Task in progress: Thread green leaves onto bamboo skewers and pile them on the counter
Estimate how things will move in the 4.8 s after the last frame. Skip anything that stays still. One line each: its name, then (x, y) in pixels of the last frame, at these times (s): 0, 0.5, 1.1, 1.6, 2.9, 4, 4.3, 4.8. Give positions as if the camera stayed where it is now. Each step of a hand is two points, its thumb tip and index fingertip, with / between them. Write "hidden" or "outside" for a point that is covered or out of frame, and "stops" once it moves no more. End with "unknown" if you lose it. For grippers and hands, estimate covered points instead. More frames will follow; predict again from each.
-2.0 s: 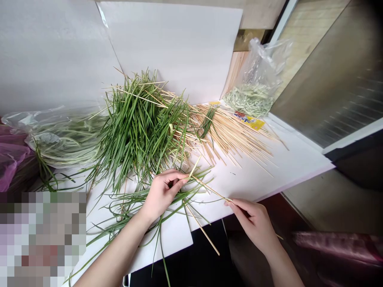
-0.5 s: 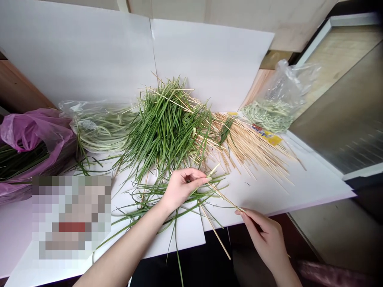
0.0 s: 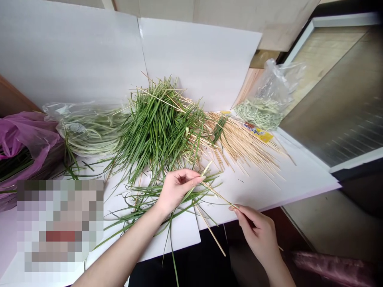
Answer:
bamboo skewer: (237, 210) (235, 209) (233, 208) (231, 208) (288, 182) (243, 193) stops
green chive stalk: (174, 206) (175, 206) (176, 205) (177, 207) (209, 196) (207, 217) (205, 218) (203, 220)
green chive stalk: hidden hidden hidden hidden (169, 198) (178, 199) stops
left hand: (205, 180)/(201, 179) (204, 179)/(200, 178) (205, 181)/(200, 180) (209, 185)/(202, 185) (214, 166)/(214, 171) (200, 160)/(199, 161) (202, 161)/(201, 162) (203, 161)/(199, 161)
right hand: (237, 211)/(230, 211) (236, 211)/(228, 210) (233, 212)/(225, 211) (232, 213)/(224, 211) (289, 187)/(275, 188) (243, 193)/(236, 200) stops

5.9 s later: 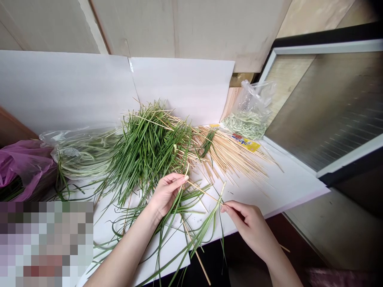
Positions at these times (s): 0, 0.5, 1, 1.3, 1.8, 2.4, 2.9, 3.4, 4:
bamboo skewer: (227, 207) (225, 207) (225, 207) (221, 207) (217, 206) (230, 201) (229, 202) (226, 203) (226, 204)
green chive stalk: (166, 220) (165, 220) (168, 222) (174, 225) (182, 231) hidden hidden hidden hidden
left hand: (188, 179)/(185, 178) (188, 179)/(185, 179) (194, 183)/(190, 184) (202, 191)/(198, 192) (213, 203)/(209, 204) (197, 198)/(197, 198) (189, 178)/(191, 184) (187, 175)/(188, 180) (186, 175)/(188, 181)
right hand: (225, 206)/(222, 216) (223, 206)/(220, 216) (223, 206)/(221, 216) (219, 205)/(216, 214) (215, 207)/(213, 218) (228, 201)/(224, 208) (228, 201)/(223, 207) (225, 204)/(221, 213) (225, 204)/(222, 213)

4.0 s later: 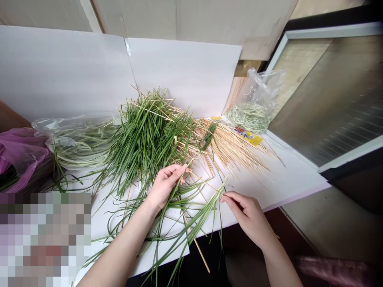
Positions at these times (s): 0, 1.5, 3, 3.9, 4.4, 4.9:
bamboo skewer: (226, 197) (225, 197) (236, 197) (229, 196) stops
left hand: (186, 167)/(188, 174) (189, 170)/(188, 171) (201, 190)/(204, 189) (189, 169)/(191, 171) (190, 169)/(190, 174) (192, 171)/(192, 175)
right hand: (226, 197)/(222, 206) (224, 198)/(219, 205) (234, 195)/(232, 204) (228, 197)/(225, 206) stops

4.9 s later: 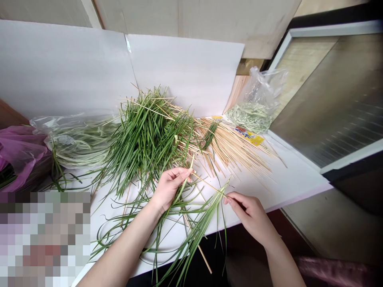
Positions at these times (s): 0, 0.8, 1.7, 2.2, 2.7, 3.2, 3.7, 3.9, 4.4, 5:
green chive stalk: (166, 214) (175, 217) hidden hidden hidden hidden hidden hidden hidden hidden
left hand: (192, 171)/(192, 175) (205, 185)/(203, 191) (199, 199)/(197, 195) (190, 171)/(190, 170) (192, 172)/(192, 172) stops
right hand: (228, 198)/(224, 206) (225, 199)/(223, 209) (236, 197)/(233, 208) (233, 198)/(231, 208) (229, 200)/(226, 209) stops

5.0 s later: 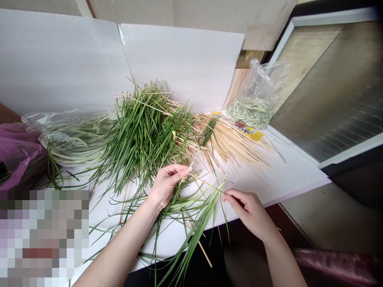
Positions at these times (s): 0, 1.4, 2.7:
bamboo skewer: (228, 196) (223, 195) (152, 83)
green chive stalk: (163, 212) (174, 214) hidden
left hand: (191, 170)/(190, 170) (203, 182)/(201, 183) outside/(4, 15)
right hand: (226, 195)/(223, 204) (223, 195)/(219, 203) (275, 182)/(252, 187)

